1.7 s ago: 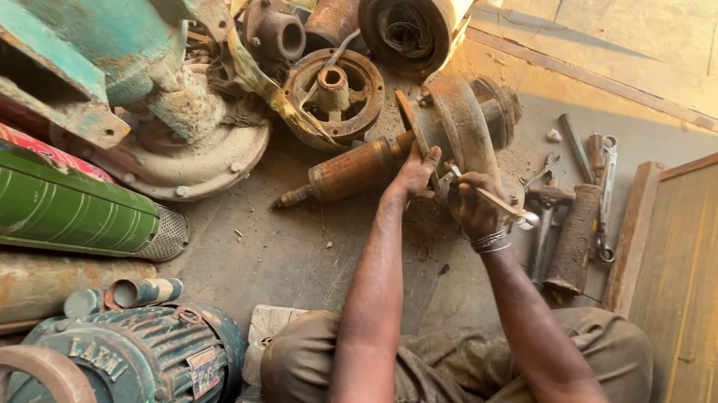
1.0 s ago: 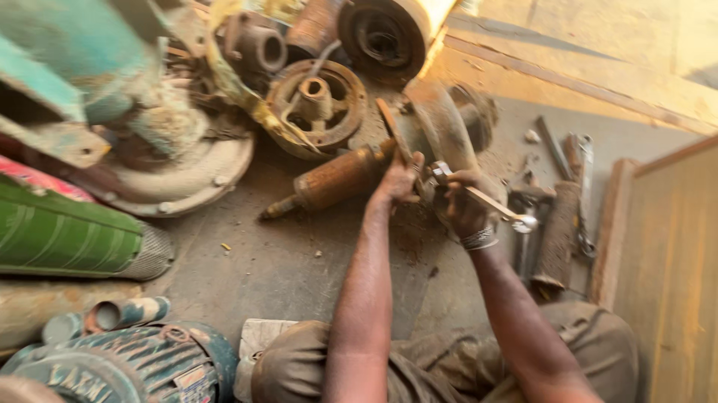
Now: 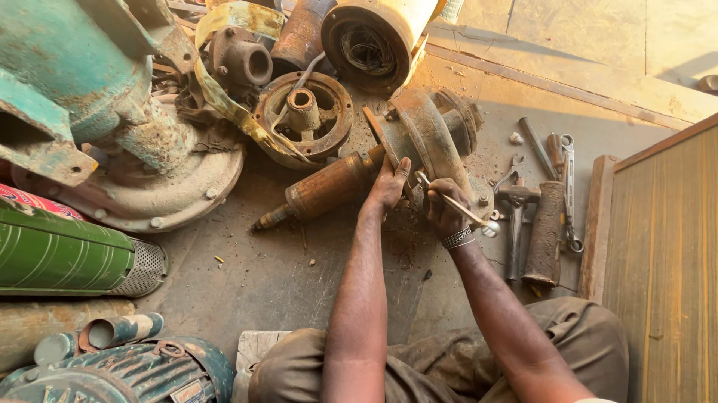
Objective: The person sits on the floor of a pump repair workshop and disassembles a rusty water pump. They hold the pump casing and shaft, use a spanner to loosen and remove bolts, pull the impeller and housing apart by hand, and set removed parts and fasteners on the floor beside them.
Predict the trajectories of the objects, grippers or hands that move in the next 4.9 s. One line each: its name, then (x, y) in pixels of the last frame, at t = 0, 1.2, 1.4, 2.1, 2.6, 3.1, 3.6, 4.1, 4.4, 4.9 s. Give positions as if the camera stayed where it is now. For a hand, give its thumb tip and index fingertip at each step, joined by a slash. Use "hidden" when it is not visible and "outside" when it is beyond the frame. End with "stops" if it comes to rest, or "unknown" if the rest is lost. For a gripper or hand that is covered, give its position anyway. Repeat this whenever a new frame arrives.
steel combination spanner: (457, 206) (451, 198) (424, 144) (429, 144) (445, 210) (446, 181) (416, 121) (448, 203) (428, 125) (445, 191)
right hand: (430, 186)/(434, 186) (426, 176)/(425, 178) (416, 157)/(422, 168) (418, 159)/(421, 163) (425, 190)/(427, 190) (423, 168)/(424, 169) (412, 144)/(413, 152) (425, 185)/(428, 186) (418, 149)/(420, 153) (422, 176)/(421, 174)

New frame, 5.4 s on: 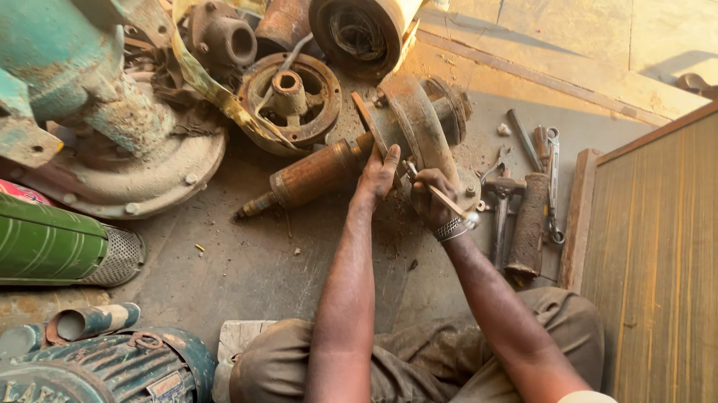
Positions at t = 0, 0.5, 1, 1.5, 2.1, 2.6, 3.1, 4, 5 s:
steel combination spanner: (442, 197) (446, 159) (420, 126) (434, 197) (442, 200) (439, 138) (416, 167) (469, 201) (467, 197)
left hand: (396, 144)/(385, 133) (398, 143)/(387, 131) (396, 145)/(383, 136) (395, 144)/(385, 134) (390, 145)/(383, 139) (387, 146)/(382, 145) (389, 145)/(383, 141) (397, 152)/(380, 145) (394, 155)/(383, 157)
right hand: (417, 181)/(419, 178) (423, 151)/(424, 150) (404, 145)/(405, 148) (411, 176)/(414, 175) (416, 180)/(420, 178) (412, 148)/(416, 142) (399, 161)/(401, 161) (450, 199)/(446, 201) (447, 194)/(440, 201)

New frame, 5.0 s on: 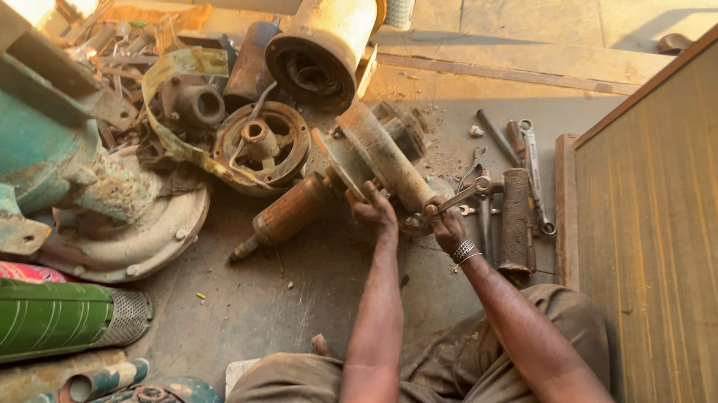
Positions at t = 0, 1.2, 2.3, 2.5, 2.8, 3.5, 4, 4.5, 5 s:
steel combination spanner: (451, 203) (455, 202) (455, 201) (454, 202) (452, 202) (450, 198) (398, 204) (415, 235) (424, 195)
left hand: (362, 178)/(358, 180) (360, 170)/(369, 185) (363, 172)/(364, 174) (360, 171)/(362, 178) (365, 177)/(364, 179) (374, 177)/(365, 179) (331, 179)/(330, 171) (326, 181)/(338, 173) (355, 181)/(335, 169)
right hand: (430, 204)/(427, 212) (432, 203)/(429, 211) (430, 203)/(428, 211) (429, 203)/(427, 210) (429, 203)/(427, 210) (422, 195)/(424, 203) (405, 220)/(413, 224) (408, 222)/(414, 227) (427, 210)/(432, 216)

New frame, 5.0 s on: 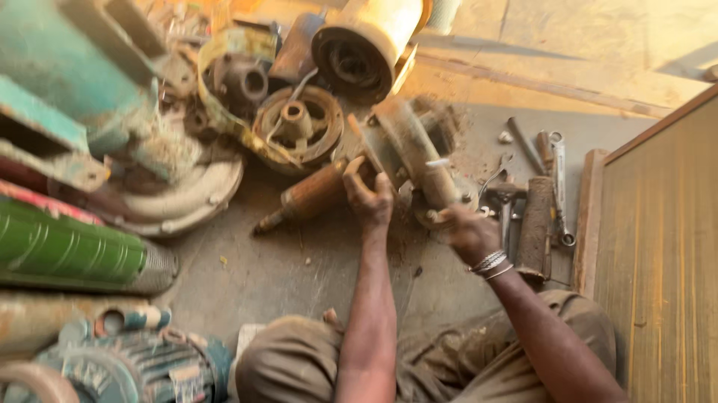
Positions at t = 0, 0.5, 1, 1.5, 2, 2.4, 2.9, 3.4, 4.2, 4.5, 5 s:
steel combination spanner: (447, 193) (482, 195) (479, 193) (479, 195) (470, 192) (449, 192) (480, 202) (417, 203) (402, 248) stops
left hand: (382, 172)/(363, 158) (398, 179)/(393, 173) (396, 180)/(387, 174) (390, 177)/(382, 174) (385, 187)/(382, 168) (371, 186)/(361, 142) (369, 177)/(361, 143) (371, 176)/(361, 148) (371, 168)/(363, 143) (375, 172)/(363, 146) (379, 169)/(368, 142)
right hand: (448, 207)/(452, 214) (462, 199)/(457, 213) (459, 199)/(456, 215) (456, 201)/(453, 216) (448, 202)/(443, 210) (426, 213)/(421, 217) (427, 213)/(426, 213) (426, 217)/(426, 223) (413, 252)/(415, 246) (468, 233)/(476, 223) (492, 218)/(506, 216)

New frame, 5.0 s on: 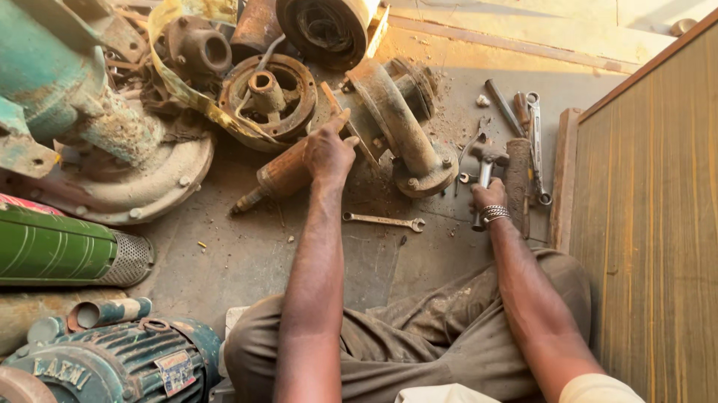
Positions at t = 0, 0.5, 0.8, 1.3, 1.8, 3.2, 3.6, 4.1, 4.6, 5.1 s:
metal-handled hammer: (485, 175) (354, 275) (357, 268) (356, 282) (364, 281) (415, 214) (377, 261) (372, 272) (391, 237) (396, 215)
left hand: (357, 140)/(344, 112) (363, 132)/(343, 127) (361, 133)/(348, 135) (363, 135)/(353, 138) (369, 132)/(358, 133) (370, 131)/(361, 139) (372, 131)/(364, 138) (376, 131)/(365, 138) (376, 132)/(366, 139) (374, 134)/(340, 127)
right hand: (472, 184)/(485, 180) (371, 281)/(381, 273) (383, 271)/(393, 264) (367, 286)/(381, 281) (383, 288)/(393, 280) (408, 239)/(420, 234) (399, 261)/(411, 257) (399, 266)/(403, 257) (401, 253)/(417, 248) (396, 233)/(412, 230)

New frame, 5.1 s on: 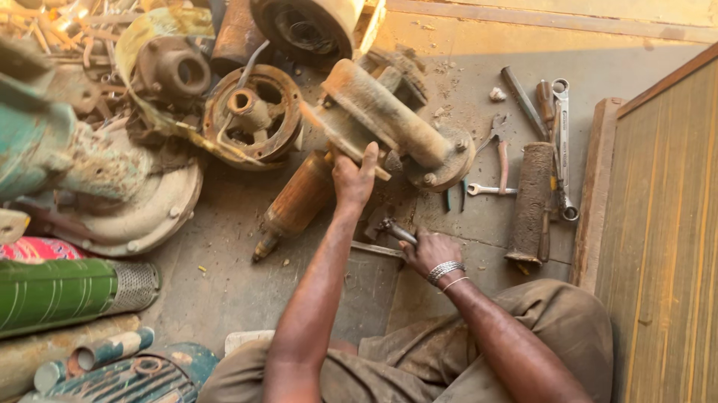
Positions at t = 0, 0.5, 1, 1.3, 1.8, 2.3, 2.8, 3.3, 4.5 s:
rusty pump casing with rotor shaft: (348, 133) (344, 139) (343, 137) (346, 148) (345, 148) (345, 149) (351, 148) stops
metal-handled hammer: (397, 232) (384, 241) (388, 244) (389, 250) (388, 251) (389, 247) (398, 238) stops
left hand: (369, 145)/(335, 136) (345, 140)/(326, 147) (346, 138)/(339, 156) (351, 152)/(336, 153) (354, 160)/(334, 154) (355, 158)/(338, 150) (361, 153)/(342, 144) stops
right hand: (403, 245)/(422, 240) (387, 266)/(402, 251) (407, 259)/(412, 253) (406, 269)/(409, 263) (404, 273)/(408, 262) (407, 268)/(411, 255) (416, 247)/(417, 242) (417, 242)/(416, 237) (400, 253)/(415, 240)

